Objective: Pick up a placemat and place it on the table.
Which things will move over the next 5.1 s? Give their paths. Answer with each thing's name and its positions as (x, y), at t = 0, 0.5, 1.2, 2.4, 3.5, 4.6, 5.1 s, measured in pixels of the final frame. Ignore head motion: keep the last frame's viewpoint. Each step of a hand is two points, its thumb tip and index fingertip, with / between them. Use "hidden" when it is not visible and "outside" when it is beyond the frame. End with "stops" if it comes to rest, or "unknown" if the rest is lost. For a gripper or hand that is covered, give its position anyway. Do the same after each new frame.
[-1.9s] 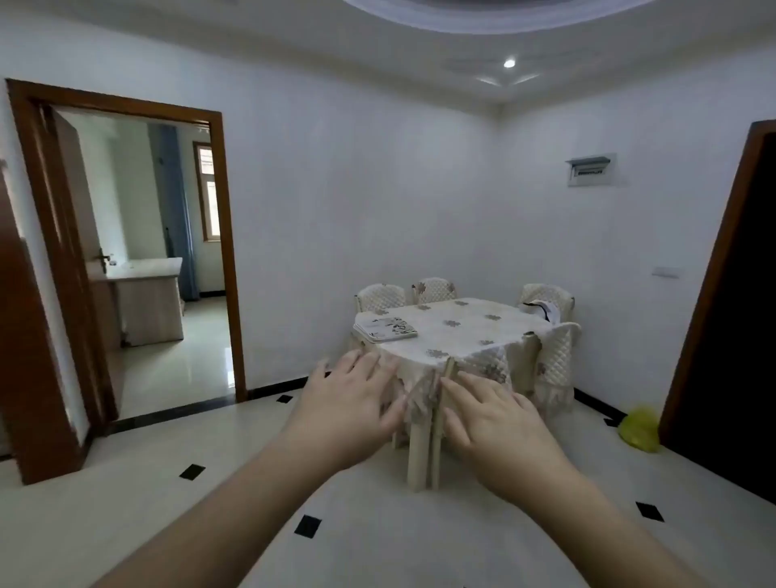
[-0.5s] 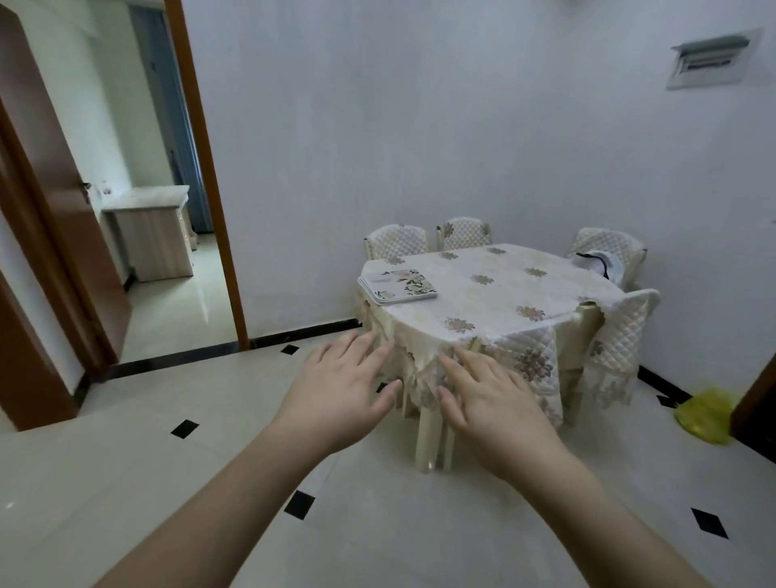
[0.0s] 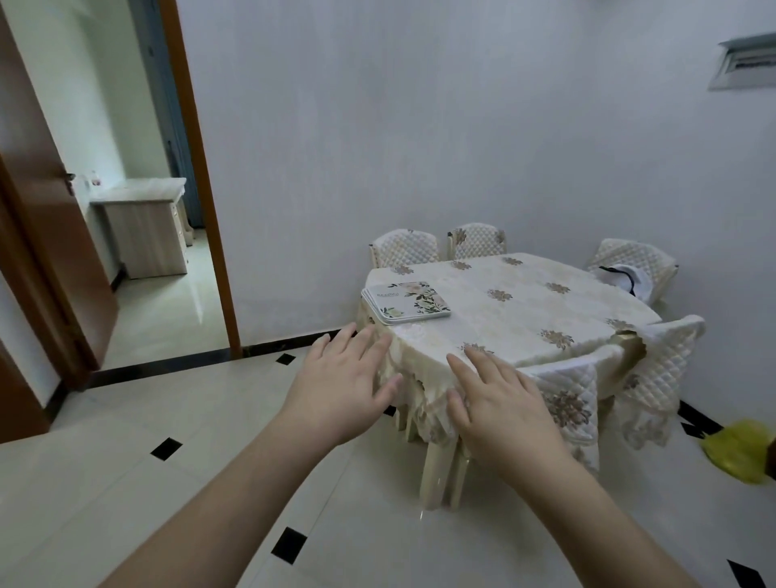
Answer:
white floral "Beautiful" placemat: (407, 301) (407, 301) (407, 301) (407, 301) (408, 299) (415, 291) (430, 291)
left hand: (398, 368)/(388, 323) (429, 305)/(417, 280) (381, 275)/(375, 261) (400, 288)/(394, 278) (390, 309)/(384, 301) (386, 299)/(380, 284) (396, 290)/(397, 285)
right hand: (449, 383)/(446, 344) (456, 306)/(452, 288) (404, 278)/(403, 264) (417, 289)/(419, 281) (424, 307)/(437, 299) (446, 297)/(445, 294) (462, 296)/(463, 292)

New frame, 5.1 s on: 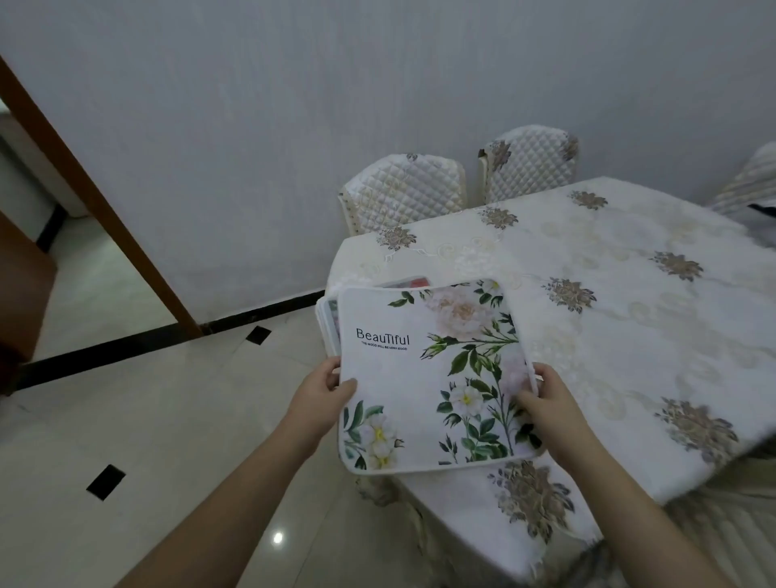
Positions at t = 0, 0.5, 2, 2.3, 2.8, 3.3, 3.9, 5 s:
white floral "Beautiful" placemat: (434, 371) (450, 462) (677, 501) (638, 450) (602, 429) (577, 425) stops
left hand: (353, 381)/(355, 362) (354, 434)/(362, 419) (549, 475)/(552, 473) (539, 455)/(541, 448) (526, 455)/(518, 450) (511, 453)/(497, 449) (516, 459)/(504, 455) (527, 401)/(498, 376)
right hand: (510, 384)/(513, 371) (560, 494)/(554, 485) outside (742, 450)/(730, 439) (670, 413)/(665, 415) (644, 410)/(646, 419) (644, 417)/(644, 417) (560, 379)/(551, 352)

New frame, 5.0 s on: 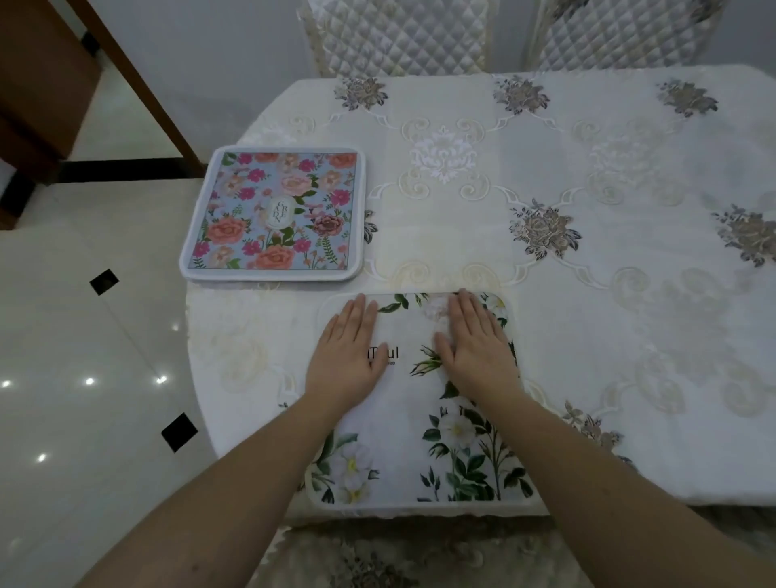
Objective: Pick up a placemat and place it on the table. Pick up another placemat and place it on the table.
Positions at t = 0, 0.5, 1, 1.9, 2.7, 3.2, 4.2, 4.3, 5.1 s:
left hand: (382, 343)/(369, 302) (380, 351)/(367, 316) (382, 423)/(371, 378) (297, 451)/(281, 396) outside outside (9, 270)/(51, 228) (21, 260)/(66, 223) (197, 242)/(208, 212)
right hand: (442, 333)/(458, 297) (452, 357)/(467, 323) (433, 420)/(442, 377) (460, 419)/(478, 381) outside outside (92, 285)/(135, 249) (101, 281)/(145, 246) (257, 240)/(286, 215)

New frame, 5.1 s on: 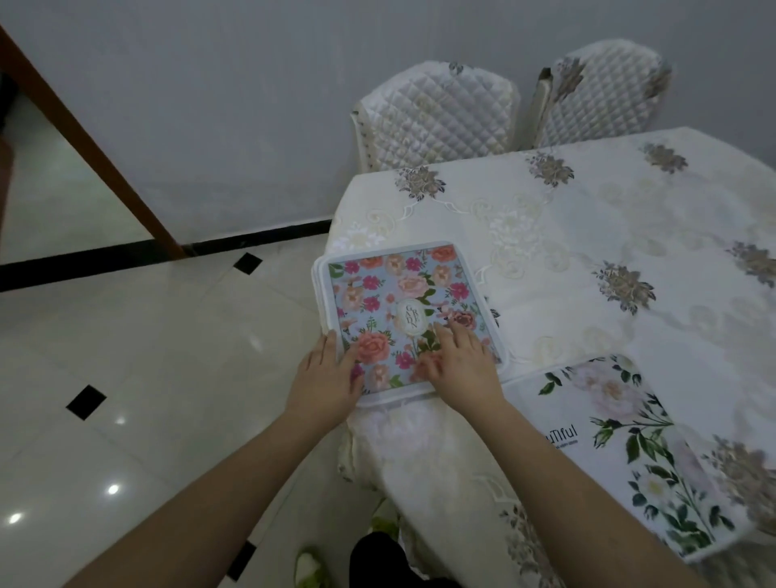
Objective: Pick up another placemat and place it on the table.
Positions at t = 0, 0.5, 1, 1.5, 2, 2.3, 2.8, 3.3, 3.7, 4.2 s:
blue placemat with pink roses: (411, 318) (411, 317) (410, 315) (410, 319) (371, 322) (272, 328) (79, 331) (133, 276) (200, 199) (212, 136)
left hand: (362, 369)/(354, 334) (363, 350)/(343, 321) (366, 346)/(345, 317) (345, 330)/(330, 317) (292, 325)/(283, 310) (178, 332)/(172, 315) outside (20, 270)/(25, 273) (108, 185)/(110, 183) (135, 112)/(135, 119)
right hand: (426, 355)/(438, 324) (448, 325)/(466, 297) (450, 321)/(474, 294) (477, 304)/(475, 291) (446, 306)/(442, 293) (356, 306)/(354, 298) (192, 312)/(194, 310) (225, 260)/(228, 257) (280, 188)/(283, 189) (281, 132)/(283, 136)

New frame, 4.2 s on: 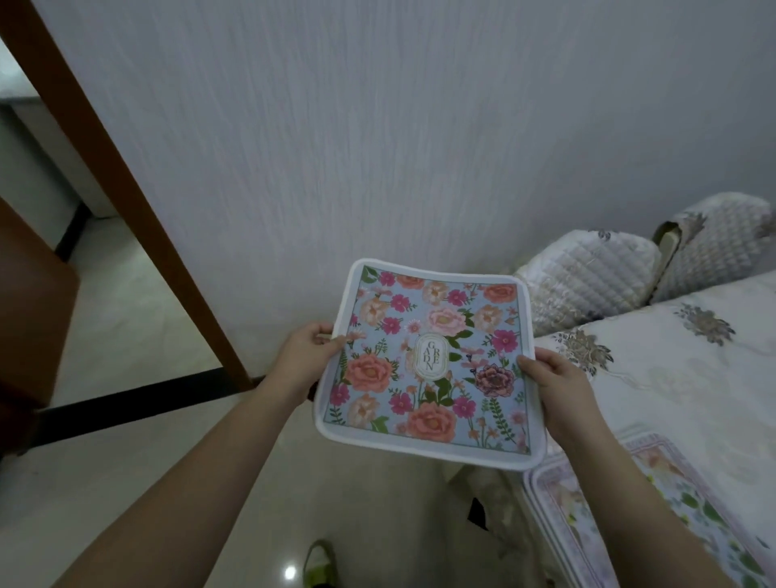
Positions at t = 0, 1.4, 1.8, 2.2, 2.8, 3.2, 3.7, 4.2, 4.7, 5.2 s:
blue placemat with pink roses: (432, 356) (543, 262) (576, 255) (603, 277) (650, 326) (656, 344) (644, 353) (650, 358) (675, 361) (668, 367)
left hand: (346, 334)/(341, 337) (496, 217)/(499, 211) (542, 208)/(547, 205) (593, 223)/(602, 221) (682, 279)/(688, 283) (712, 316)/(723, 324) (712, 333)/(719, 340) (708, 343)/(714, 347) (728, 348)/(734, 350) (729, 353)/(729, 353)
right hand: (519, 357)/(516, 357) (613, 293)/(611, 293) (632, 291)/(632, 292) (636, 326)/(637, 327) (640, 369)/(646, 373) (625, 368)/(629, 376) (600, 371)/(603, 381) (612, 375)/(615, 379) (634, 376)/(638, 388) (620, 384)/(619, 394)

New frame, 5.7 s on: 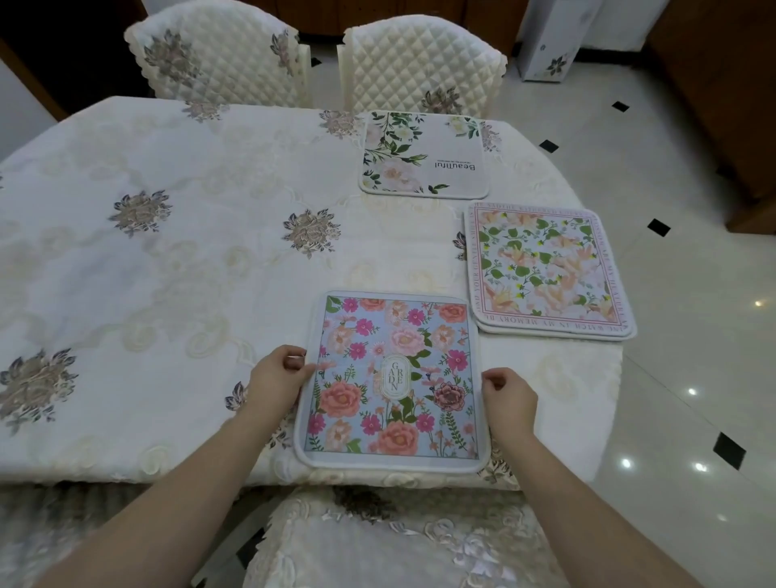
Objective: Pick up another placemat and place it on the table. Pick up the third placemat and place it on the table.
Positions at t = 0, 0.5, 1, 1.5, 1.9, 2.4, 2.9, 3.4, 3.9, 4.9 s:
left hand: (318, 363)/(305, 356) (351, 342)/(349, 315) (349, 358)/(337, 321) (372, 394)/(361, 357) (355, 401)/(343, 360) (335, 394)/(320, 358) (406, 385)/(388, 346) (552, 390)/(527, 337) (630, 403)/(597, 341) outside/(767, 323)
right hand: (490, 380)/(484, 376) (401, 339)/(403, 320) (422, 350)/(440, 320) (398, 382)/(411, 351) (422, 397)/(439, 365) (445, 410)/(463, 375) (478, 408)/(491, 379) (624, 411)/(626, 369) (704, 420)/(705, 368) outside

